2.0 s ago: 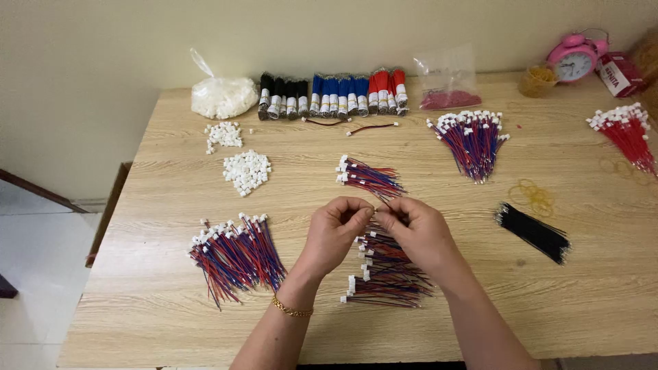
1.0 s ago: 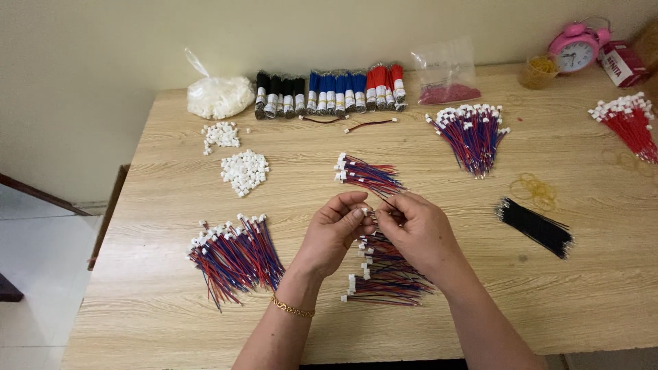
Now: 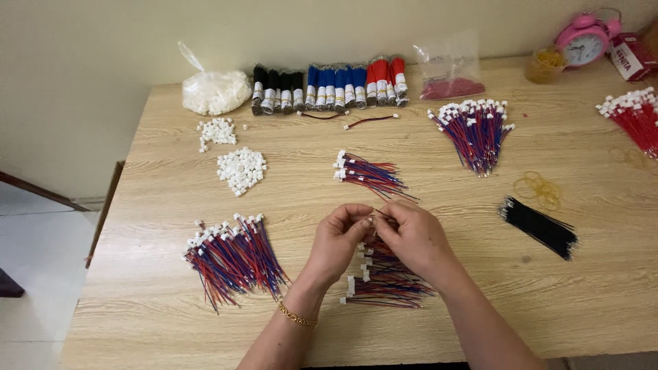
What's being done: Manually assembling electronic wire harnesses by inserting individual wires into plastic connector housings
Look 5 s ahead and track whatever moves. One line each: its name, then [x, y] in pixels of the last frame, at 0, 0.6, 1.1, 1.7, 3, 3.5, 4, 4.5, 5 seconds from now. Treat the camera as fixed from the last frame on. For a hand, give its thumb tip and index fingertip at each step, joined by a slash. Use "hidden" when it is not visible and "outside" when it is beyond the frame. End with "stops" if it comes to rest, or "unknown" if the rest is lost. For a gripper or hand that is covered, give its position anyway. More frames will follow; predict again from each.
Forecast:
red-blue wire pair with white connector: hidden [361, 178] [357, 173] [376, 209] [375, 214] [374, 213] [400, 229] [402, 235] [401, 238]
single black wire: [381, 213] [383, 195] [383, 194] [384, 202] [381, 214] [377, 210] [404, 227] [406, 233] [406, 234]
left hand: [368, 221]/[370, 210] [347, 184]/[347, 173] [338, 173]/[341, 163] [365, 210]/[368, 202] [365, 213]/[367, 202] [370, 213]/[372, 203] [377, 226]/[380, 217] [374, 231]/[376, 222] [374, 230]/[376, 222]
right hand: [375, 219]/[378, 223] [389, 201]/[391, 207] [386, 200]/[383, 195] [389, 206]/[388, 202] [382, 214]/[387, 218] [378, 212]/[379, 208] [452, 209]/[445, 204] [524, 216]/[526, 216] [519, 220]/[524, 213]

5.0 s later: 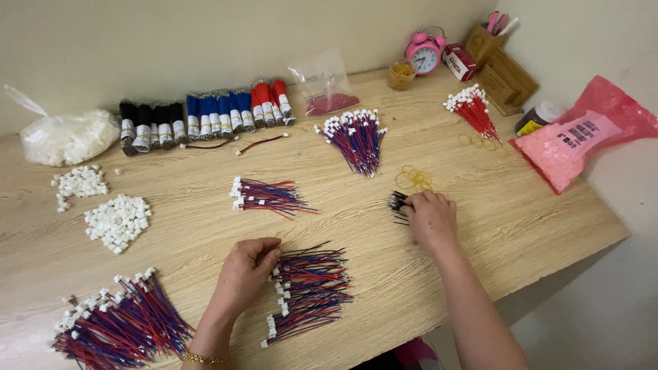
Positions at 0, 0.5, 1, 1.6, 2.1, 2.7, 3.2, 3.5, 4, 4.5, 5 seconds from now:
bunch of black wires: [409, 202] [422, 185] [457, 168] [307, 226] [299, 235] [309, 219] [305, 214] [297, 217] [293, 226] [286, 234] [286, 237]
red-blue wire pair with white connector: hidden hidden hidden hidden hidden [272, 210] [272, 212] [266, 212] [256, 223] [254, 241] [258, 246]
left hand: [278, 252]/[280, 243] [277, 251]/[280, 244] [264, 243]/[265, 230] [293, 238]/[292, 228] [281, 246]/[284, 246] [264, 205]/[260, 201] [263, 210]/[258, 207] [256, 213]/[254, 208] [252, 227]/[255, 223] [252, 239]/[250, 230] [256, 241]/[262, 233]
right hand: [404, 210]/[407, 203] [424, 189]/[426, 188] [458, 172]/[448, 169] [313, 229]/[311, 241] [287, 242]/[284, 243] [301, 225]/[302, 233] [293, 220]/[294, 223] [284, 224]/[283, 226] [274, 232]/[282, 227] [270, 238]/[278, 233] [270, 242]/[277, 236]

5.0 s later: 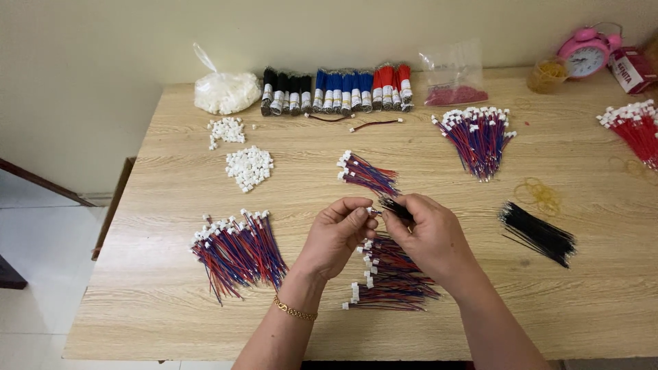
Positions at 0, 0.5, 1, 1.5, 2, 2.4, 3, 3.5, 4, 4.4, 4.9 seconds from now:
bunch of black wires: [399, 212] [396, 211] [435, 180] [424, 184] [411, 189] [402, 207] [404, 208] [401, 209] [400, 210] [393, 213] [437, 181]
red-blue wire pair with white connector: [374, 212] [378, 214] [386, 228] [384, 225] [384, 225] hidden hidden hidden hidden hidden hidden
red-blue wire pair with white connector: hidden hidden hidden [361, 179] [373, 184] [381, 204] [374, 200] [375, 208] [375, 210] [375, 214] [388, 226]
left hand: [365, 209]/[371, 204] [372, 212]/[376, 207] [360, 221]/[362, 217] [347, 179]/[346, 171] [364, 186]/[363, 177] [376, 205]/[377, 198] [359, 200]/[361, 196] [365, 208]/[371, 200] [365, 209]/[371, 202] [369, 213]/[372, 207] [360, 217]/[361, 214]
right hand: [384, 212]/[390, 209] [386, 213]/[391, 209] [429, 182]/[420, 190] [419, 187]/[417, 195] [398, 193]/[396, 190] [388, 208]/[384, 203] [386, 208]/[387, 206] [389, 210]/[386, 206] [387, 211]/[388, 209] [382, 214]/[385, 216] [426, 185]/[416, 193]

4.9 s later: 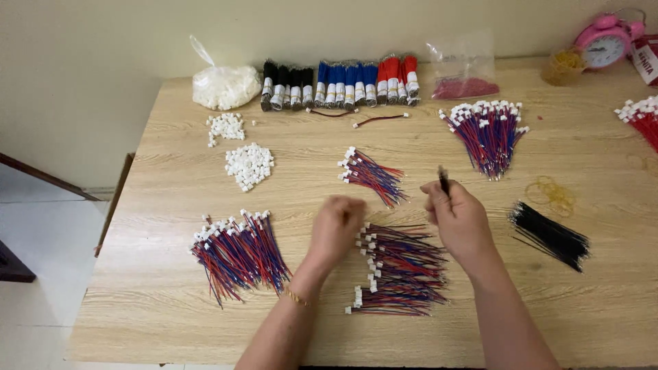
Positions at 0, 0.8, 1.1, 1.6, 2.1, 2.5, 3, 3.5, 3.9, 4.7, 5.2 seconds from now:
bunch of black wires: [444, 182] [412, 190] [409, 199] [412, 208] [407, 215] [405, 218] [401, 208] [422, 188] [404, 203] [412, 212] [412, 213]
red-blue wire pair with white connector: hidden [362, 169] [386, 201] [389, 211] [382, 213] [384, 216] [384, 224] [391, 228] [391, 228] hidden hidden
red-blue wire pair with white connector: hidden hidden hidden hidden hidden hidden [368, 203] [375, 202] [370, 195] [386, 213] [382, 214]
left hand: [364, 217]/[364, 214] [338, 163]/[341, 154] [380, 198]/[378, 186] [384, 209]/[385, 204] [373, 210]/[378, 202] [377, 211]/[382, 204] [379, 224]/[382, 217] [351, 198]/[352, 191] [349, 198]/[352, 190] [380, 213]/[384, 209] [372, 207]/[381, 203]
right hand: [432, 186]/[422, 195] [405, 193]/[403, 192] [401, 202]/[399, 203] [397, 210]/[394, 208] [392, 214]/[392, 213] [390, 217]/[396, 212] [400, 219]/[393, 218] [417, 192]/[411, 204] [398, 207]/[394, 207] [394, 214]/[391, 211] [394, 212]/[394, 212]

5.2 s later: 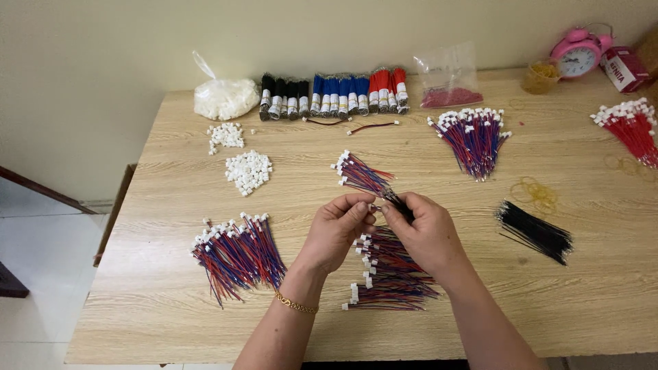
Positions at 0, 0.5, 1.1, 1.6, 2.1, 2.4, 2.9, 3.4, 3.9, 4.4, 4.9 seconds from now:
bunch of black wires: [401, 207] [390, 209] [413, 183] [399, 197] [398, 206] [400, 201] [402, 201] [401, 204] [395, 208] stops
red-blue wire pair with white connector: hidden hidden [361, 188] [361, 193] [374, 203] [366, 194] [366, 200] [372, 201] stops
left hand: [365, 204]/[373, 200] [370, 211]/[374, 209] [345, 184]/[341, 180] [343, 191]/[344, 183] [368, 206]/[370, 200] [351, 190]/[352, 185] [348, 188]/[347, 184] [359, 197]/[364, 191] [361, 202]/[369, 197] stops
right hand: [384, 205]/[385, 206] [379, 208]/[380, 208] [404, 185]/[400, 192] [385, 196]/[382, 195] [383, 206]/[381, 202] [387, 207]/[386, 207] [389, 201]/[387, 205] [388, 201]/[387, 208] [384, 205]/[382, 207] stops

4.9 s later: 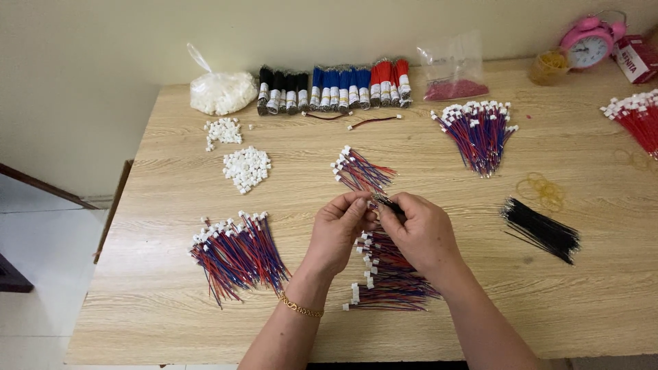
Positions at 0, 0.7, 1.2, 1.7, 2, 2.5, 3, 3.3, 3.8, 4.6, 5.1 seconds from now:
bunch of black wires: [393, 208] [396, 207] [394, 207] [388, 207] [426, 179] [405, 195] [404, 195] [402, 199] [399, 207] [407, 205] [405, 207]
red-blue wire pair with white connector: [371, 205] [373, 206] [374, 206] [375, 212] [381, 218] [381, 218] [381, 218] [381, 218] hidden hidden hidden
red-blue wire pair with white connector: hidden hidden hidden hidden hidden [350, 180] [367, 184] [373, 191] [378, 202] stops
left hand: [363, 201]/[370, 196] [364, 202]/[371, 197] [366, 201]/[373, 196] [371, 212]/[375, 209] [346, 195]/[346, 189] [339, 177]/[340, 171] [353, 186]/[352, 183] [359, 189]/[356, 186] [372, 200]/[372, 195] [374, 203]/[376, 206] [364, 200]/[370, 194]
right hand: [381, 205]/[386, 207] [381, 205]/[386, 208] [379, 205]/[383, 207] [386, 210]/[388, 218] [421, 180]/[414, 192] [395, 194]/[394, 199] [394, 198]/[392, 197] [392, 201]/[387, 201] [387, 206]/[384, 204] [388, 208]/[387, 202] [388, 207]/[387, 208]

